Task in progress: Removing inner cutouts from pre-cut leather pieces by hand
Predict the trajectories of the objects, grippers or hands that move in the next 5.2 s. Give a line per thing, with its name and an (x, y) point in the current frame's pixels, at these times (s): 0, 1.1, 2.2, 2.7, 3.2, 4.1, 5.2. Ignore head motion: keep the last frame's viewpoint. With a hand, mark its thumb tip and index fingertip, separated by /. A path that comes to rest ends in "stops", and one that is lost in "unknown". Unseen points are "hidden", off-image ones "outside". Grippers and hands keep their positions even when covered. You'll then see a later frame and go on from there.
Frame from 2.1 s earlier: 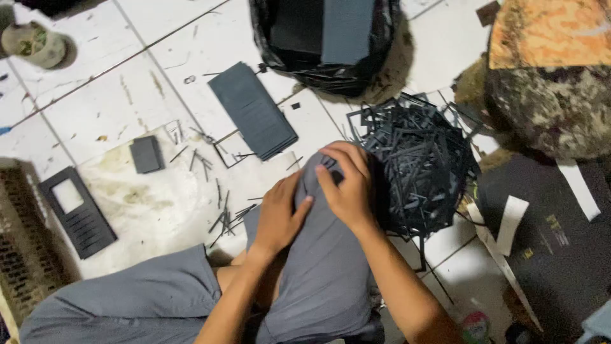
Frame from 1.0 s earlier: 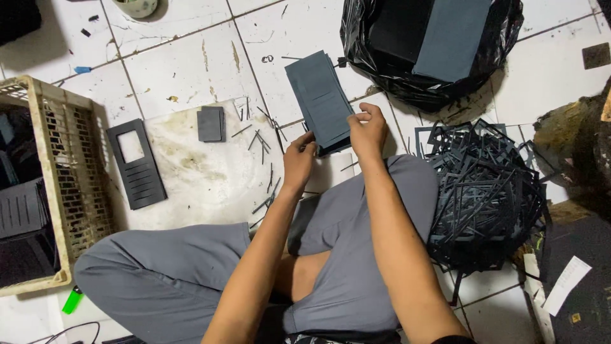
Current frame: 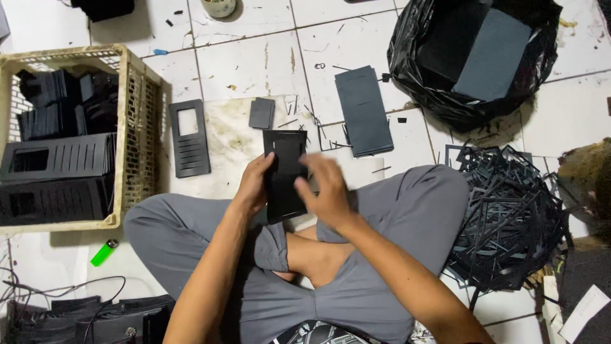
dark leather panel with window and card slots: (285, 177) (279, 178) (285, 192) (286, 191) (291, 197) (281, 163) (294, 161)
left hand: (270, 152)/(280, 152) (272, 157)/(287, 162) (274, 151)/(293, 164) (282, 153)/(294, 167) (259, 151)/(278, 160) (274, 149)/(275, 159) (277, 157)/(289, 159)
right hand: (294, 179)/(299, 159) (275, 112)/(281, 105) (302, 156)/(300, 159) (286, 169)/(289, 157) (292, 180)/(295, 184) (292, 179)/(297, 176) (301, 166)/(300, 152)

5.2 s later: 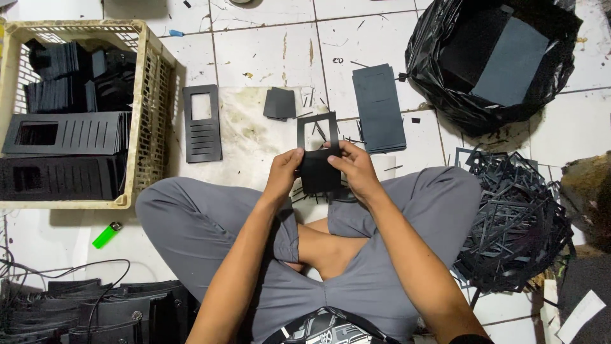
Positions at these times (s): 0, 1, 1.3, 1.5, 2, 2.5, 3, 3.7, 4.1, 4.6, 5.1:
dark leather panel with window and card slots: (319, 156) (316, 148) (318, 165) (307, 146) (317, 149) (315, 152) (316, 161) (312, 154) (318, 162) (314, 153) (314, 155)
left hand: (299, 151)/(310, 154) (304, 152)/(314, 156) (291, 149)/(302, 154) (283, 146)/(292, 149) (309, 151)/(312, 158) (314, 155)/(314, 157) (311, 156)/(311, 159) (310, 154)/(310, 159) (308, 154)/(309, 161) (314, 155)/(317, 158) (310, 153)/(310, 156)
right hand: (326, 161)/(325, 147) (319, 151)/(319, 149) (347, 142)/(345, 142) (343, 143)/(340, 137) (324, 156)/(323, 154) (323, 157)/(326, 164) (323, 159)/(319, 160) (320, 158)/(320, 159) (319, 161)/(320, 162) (325, 162)/(328, 169) (326, 155)/(323, 151)

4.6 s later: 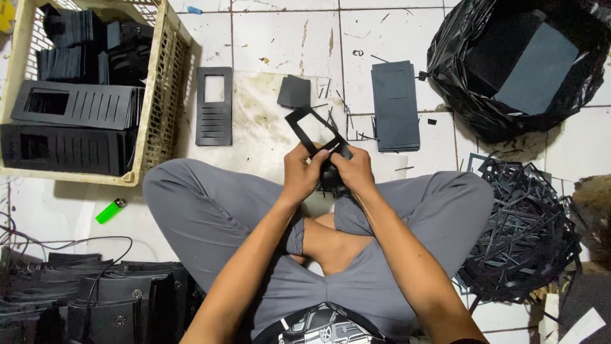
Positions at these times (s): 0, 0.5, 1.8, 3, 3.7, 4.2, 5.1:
left hand: (326, 150)/(328, 154) (321, 148)/(320, 151) (332, 157)/(327, 161) (328, 169)/(325, 167) (331, 151)/(330, 152) (331, 154)/(327, 157) (326, 149)/(320, 146)
right hand: (335, 158)/(338, 166) (337, 151)/(334, 147) (336, 149)/(337, 149) (333, 153)/(333, 157) (337, 155)/(336, 151) (339, 157)/(339, 159) (351, 154)/(340, 143)

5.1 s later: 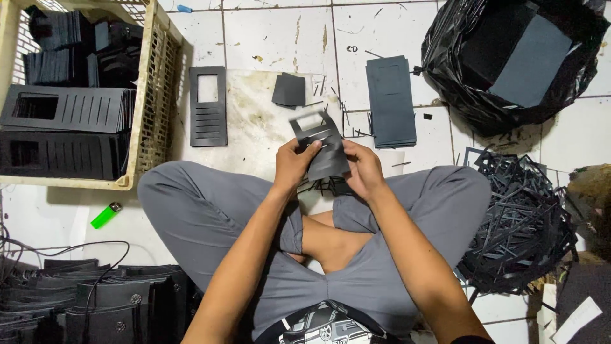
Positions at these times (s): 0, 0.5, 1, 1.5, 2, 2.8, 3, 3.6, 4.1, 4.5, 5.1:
left hand: (321, 145)/(316, 142) (323, 144)/(317, 145) (327, 145)/(318, 145) (327, 145)/(320, 149) (317, 138)/(314, 146) (328, 150)/(324, 153) (327, 149)/(325, 151) (327, 149)/(326, 151) (324, 148)/(320, 149) (322, 147)/(318, 150) (327, 149)/(323, 156)
right hand: (347, 149)/(335, 139) (333, 151)/(332, 144) (330, 154)/(331, 143) (326, 157)/(328, 149) (345, 147)/(341, 149) (333, 150)/(335, 148) (335, 153)/(335, 150) (334, 156)/(334, 159) (354, 145)/(344, 137) (338, 152)/(334, 143) (336, 151)/(335, 150)

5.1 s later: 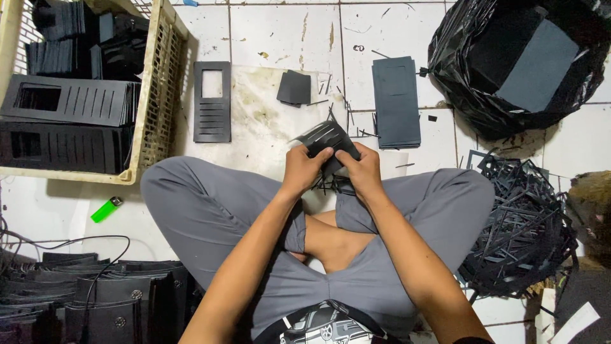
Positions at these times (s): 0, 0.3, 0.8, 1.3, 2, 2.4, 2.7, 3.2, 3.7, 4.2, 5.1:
dark leather panel with window and card slots: (327, 142) (319, 134) (321, 137) (318, 136) (324, 140) (328, 145) (324, 145) (322, 138) (332, 134) (330, 136) (291, 136)
left hand: (331, 150)/(326, 157) (328, 146)/(323, 147) (331, 152)/(327, 156) (319, 143)/(321, 146) (324, 144)/(320, 149) (324, 145)/(321, 149) (321, 138)/(319, 144) (322, 140)/(319, 135) (334, 157)/(329, 142) (324, 152)/(319, 128) (272, 146)/(269, 122)
right hand: (339, 152)/(338, 151) (340, 150)/(337, 151) (340, 155)/(336, 153) (351, 150)/(339, 138) (336, 164)/(331, 148) (335, 164)/(334, 154) (353, 153)/(355, 167) (339, 171)/(332, 158) (340, 154)/(339, 160) (356, 161)/(344, 170) (304, 162)/(307, 130)

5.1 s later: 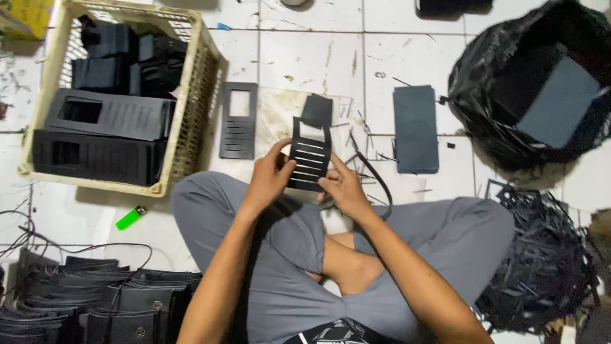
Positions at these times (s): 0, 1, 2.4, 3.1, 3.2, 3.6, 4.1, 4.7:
dark leather panel with window and card slots: (309, 156) (239, 128) stops
thin leather border offcut: (372, 175) (372, 175) (403, 185) hidden hidden hidden hidden hidden
left hand: (294, 165)/(293, 142) (219, 142)/(216, 137) (404, 201)/(398, 184) (507, 273)/(525, 254) (473, 269)/(487, 247) (420, 198)/(411, 181) (429, 169)/(415, 148) (427, 173)/(410, 153)
right hand: (323, 182)/(327, 152) (277, 174)/(276, 168) (412, 200)/(405, 180) outside (591, 293)/(601, 281) (479, 153)/(477, 147) (441, 158)/(448, 151) (448, 156)/(456, 150)

